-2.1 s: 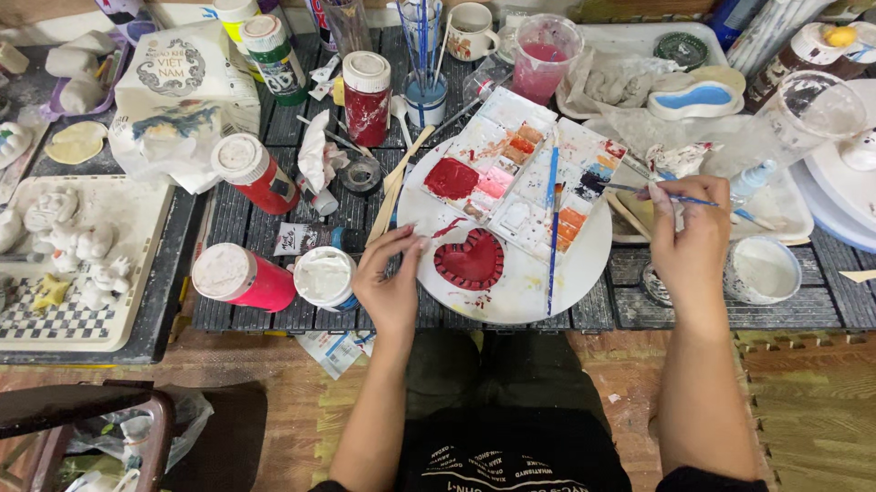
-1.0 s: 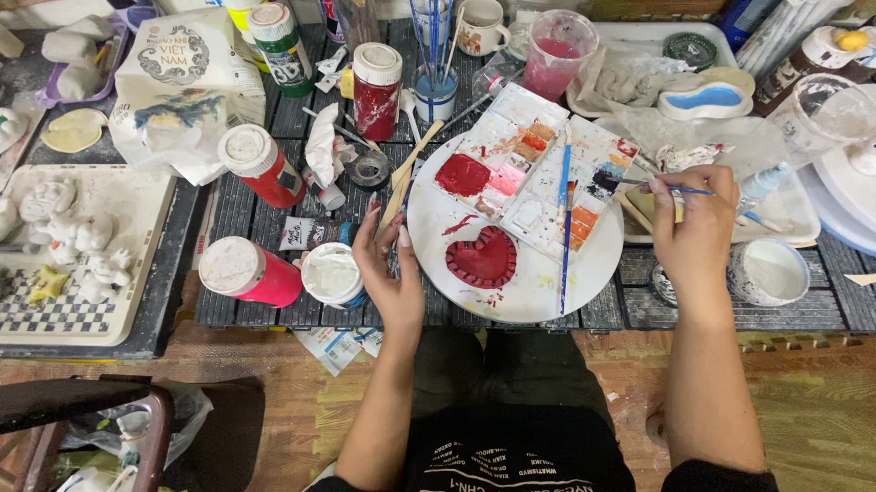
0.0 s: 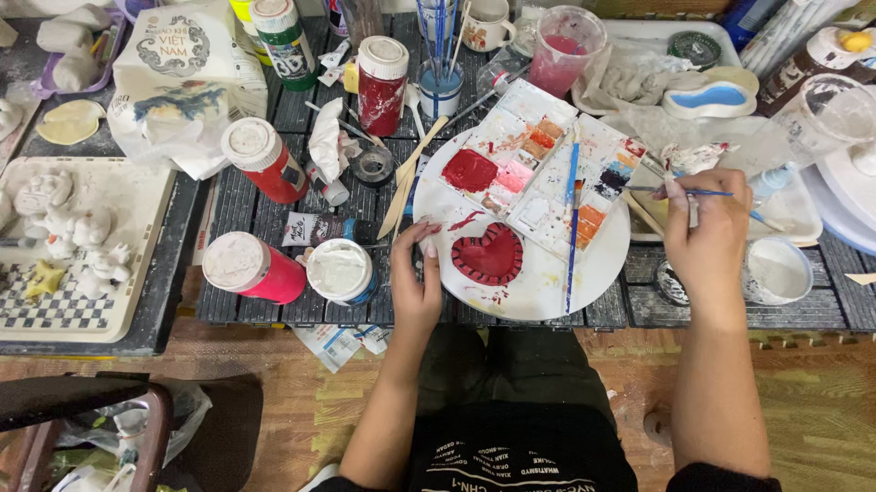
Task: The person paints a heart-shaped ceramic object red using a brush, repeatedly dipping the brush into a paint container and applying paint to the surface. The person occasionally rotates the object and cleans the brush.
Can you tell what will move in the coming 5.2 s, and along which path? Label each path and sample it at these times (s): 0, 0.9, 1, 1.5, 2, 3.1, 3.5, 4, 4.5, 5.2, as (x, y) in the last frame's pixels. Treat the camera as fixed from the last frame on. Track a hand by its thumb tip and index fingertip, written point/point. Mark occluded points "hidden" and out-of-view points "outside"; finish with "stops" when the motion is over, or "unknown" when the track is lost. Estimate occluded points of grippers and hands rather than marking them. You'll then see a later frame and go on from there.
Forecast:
thin blue-handled paintbrush: (676, 191) (677, 260) (633, 278) (545, 282) (541, 283) (531, 284) (595, 290) (754, 236) (687, 208) (711, 217)
white folding paint palette: (545, 167) (545, 167) (545, 167) (545, 167) (535, 163) (528, 163) (530, 162) (545, 174) (563, 182) (560, 171)
two-tone blue paintbrush: (574, 219) (574, 219) (574, 219) (574, 219) (570, 209) (567, 210) (569, 209) (574, 224) (592, 232) (560, 211)
left hand: (429, 249)/(423, 226) (433, 259)/(435, 236) (437, 263)/(439, 239) (438, 266)/(441, 245) (439, 270)/(449, 253) (437, 270)/(449, 253) (436, 269)/(449, 249) (435, 267)/(437, 230) (444, 265)/(434, 225) (443, 267)/(437, 225)
right hand: (674, 191)/(670, 201) (691, 247)/(686, 254) (639, 275)/(643, 271) (540, 273)/(540, 273) (538, 278)/(540, 279) (524, 277)/(528, 282) (584, 276)/(574, 283) (769, 238)/(761, 240) (690, 202)/(684, 212) (712, 208)/(701, 222)

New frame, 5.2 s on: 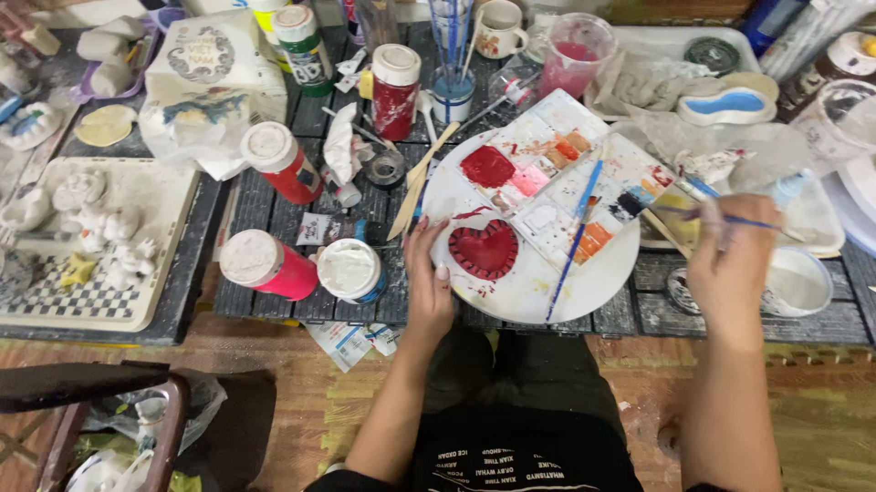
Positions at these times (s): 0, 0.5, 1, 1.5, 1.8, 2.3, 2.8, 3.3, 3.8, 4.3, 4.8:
thin blue-handled paintbrush: (712, 216) (597, 276) (550, 237) (535, 227) (525, 242) (512, 268) (700, 224) (713, 225) (710, 266) (561, 322) (556, 316)
right hand: (713, 207)/(702, 221) (595, 265)/(591, 266) (547, 225)/(547, 234) (531, 218)/(534, 224) (517, 237)/(522, 236) (503, 271)/(507, 265) (714, 210)/(709, 222) (721, 215)/(711, 224) (707, 253)/(699, 253) (555, 320)/(554, 316) (549, 316)/(543, 310)

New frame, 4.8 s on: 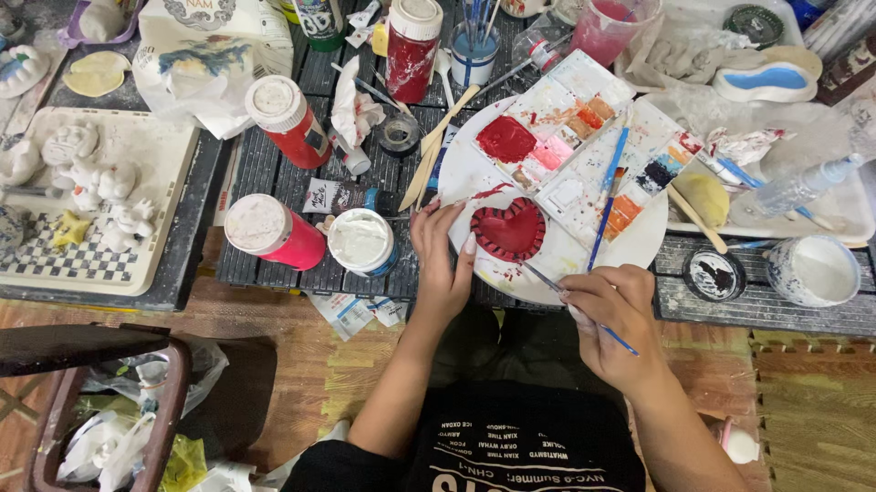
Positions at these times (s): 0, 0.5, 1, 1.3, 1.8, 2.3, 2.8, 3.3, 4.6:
thin blue-handled paintbrush: (579, 305) (572, 300) (572, 297) (585, 292) (571, 276) (569, 277) (575, 268) (817, 234) (570, 294)
red ceramic heart: (508, 230) (508, 230) (508, 230) (508, 230) (508, 230) (508, 230) (508, 230) (495, 223) (493, 216)
white folding paint palette: (590, 148) (587, 146) (587, 146) (587, 146) (587, 146) (587, 146) (587, 146) (602, 162) (602, 164)
left hand: (471, 241)/(459, 205) (472, 242)/(460, 206) (472, 241)/(460, 206) (473, 241)/(465, 208) (473, 240)/(467, 208) (471, 241)/(466, 209) (472, 239)/(467, 207) (446, 217)/(451, 186) (443, 208)/(455, 186)
right hand: (570, 304)/(566, 298) (564, 299)/(559, 291) (564, 299)/(558, 290) (578, 287)/(572, 283) (562, 276)/(555, 270) (558, 276)/(551, 270) (572, 268)/(562, 261) (822, 228)/(817, 233) (572, 295)/(567, 289)

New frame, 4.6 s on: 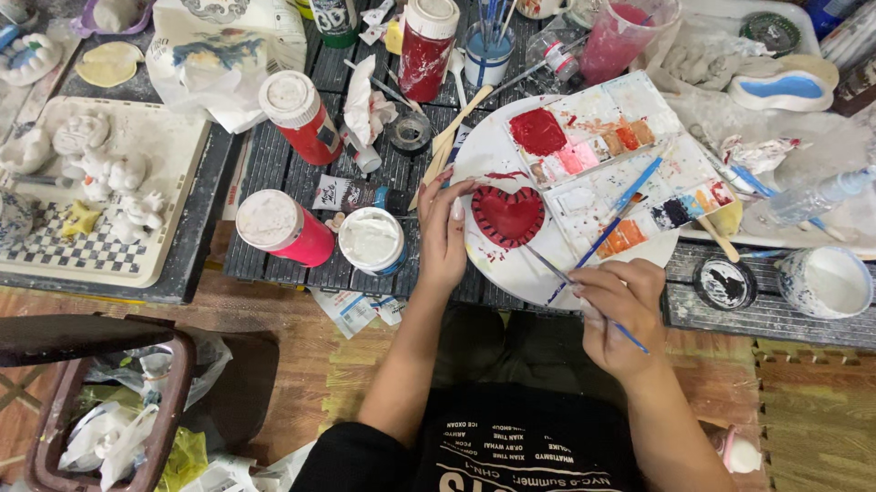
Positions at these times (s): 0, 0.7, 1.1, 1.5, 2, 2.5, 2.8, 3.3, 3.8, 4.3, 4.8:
thin blue-handled paintbrush: (586, 297) (572, 297) (571, 295) (589, 289) (589, 290) (748, 285) (769, 236) (777, 254) (598, 254) (587, 253) (605, 239)
red ceramic heart: (508, 216) (506, 216) (506, 216) (506, 216) (506, 216) (506, 216) (506, 216) (503, 207) (501, 198) stops
left hand: (457, 206)/(470, 185) (459, 208)/(469, 184) (459, 208)/(469, 183) (457, 210)/(467, 184) (459, 208)/(469, 184) (453, 205)/(465, 182) (454, 205)/(462, 180) (460, 210)/(458, 175) stops
right hand: (587, 298)/(582, 291) (571, 297)/(566, 290) (571, 295)/(566, 289) (588, 281)/(587, 282) (587, 283)/(584, 281) (738, 270)/(730, 271) (781, 230)/(767, 239) (785, 242)/(766, 253) (600, 250)/(597, 249) (582, 248)/(580, 248) (611, 235)/(607, 234)

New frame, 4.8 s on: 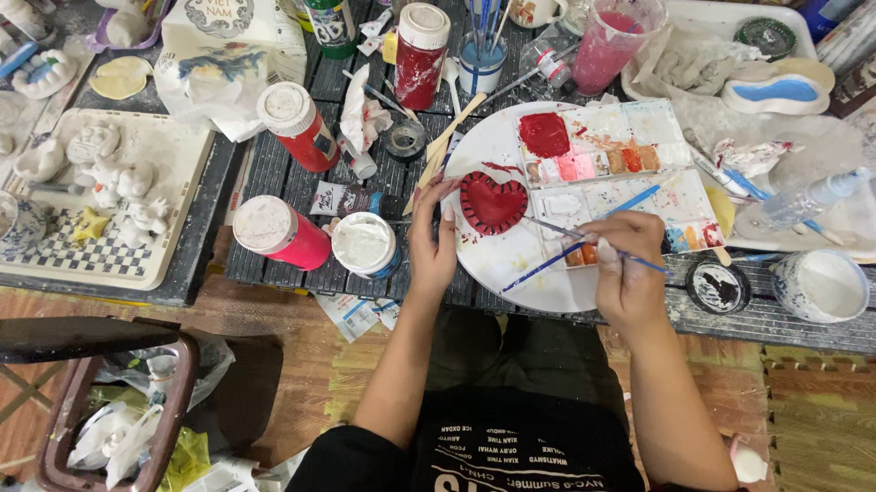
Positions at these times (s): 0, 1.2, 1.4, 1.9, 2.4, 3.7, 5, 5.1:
thin blue-handled paintbrush: (595, 243) (746, 254) (744, 254) (623, 235) (602, 226) (748, 253) (664, 218) (735, 225)
right hand: (601, 239)/(598, 238) (754, 244)/(745, 254) (752, 244)/(745, 255) (632, 228)/(626, 230) (610, 222)/(602, 221) (756, 238)/(749, 245) (678, 205)/(669, 208) (738, 211)/(726, 214)

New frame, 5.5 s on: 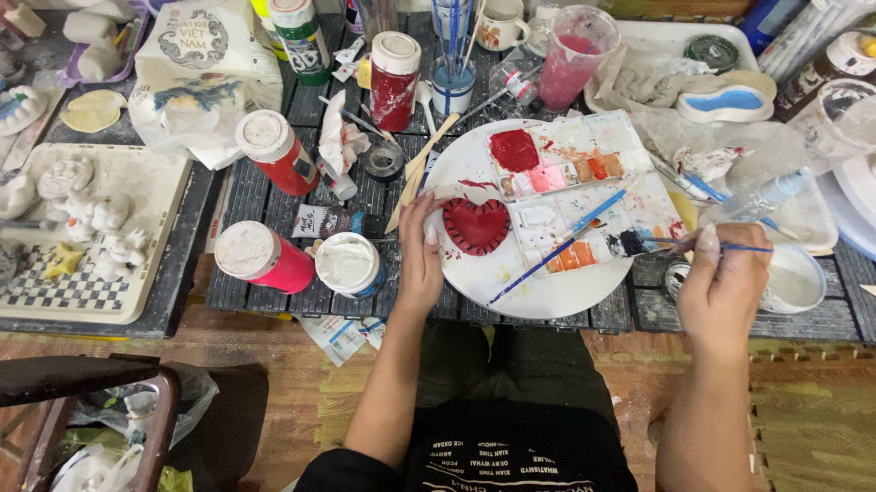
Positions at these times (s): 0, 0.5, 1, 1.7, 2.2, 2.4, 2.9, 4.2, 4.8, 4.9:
thin blue-handled paintbrush: (704, 245) (628, 254) (509, 232) (493, 229) (492, 225) (492, 226) (697, 191) (712, 262) (597, 261) (582, 256)
left hand: (431, 231)/(427, 195) (436, 232)/(426, 197) (438, 234)/(428, 200) (439, 234)/(426, 199) (439, 232)/(429, 200) (440, 232)/(430, 200) (435, 234)/(435, 203) (430, 227)/(443, 208) stops
right hand: (712, 232)/(700, 249) (636, 246)/(631, 247) (505, 225)/(504, 226) (487, 225)/(486, 221) (483, 225)/(484, 222) (483, 223)/(486, 222) (712, 180)/(692, 195) (715, 250)/(707, 259) (611, 261)/(606, 260) (586, 251)/(583, 249)

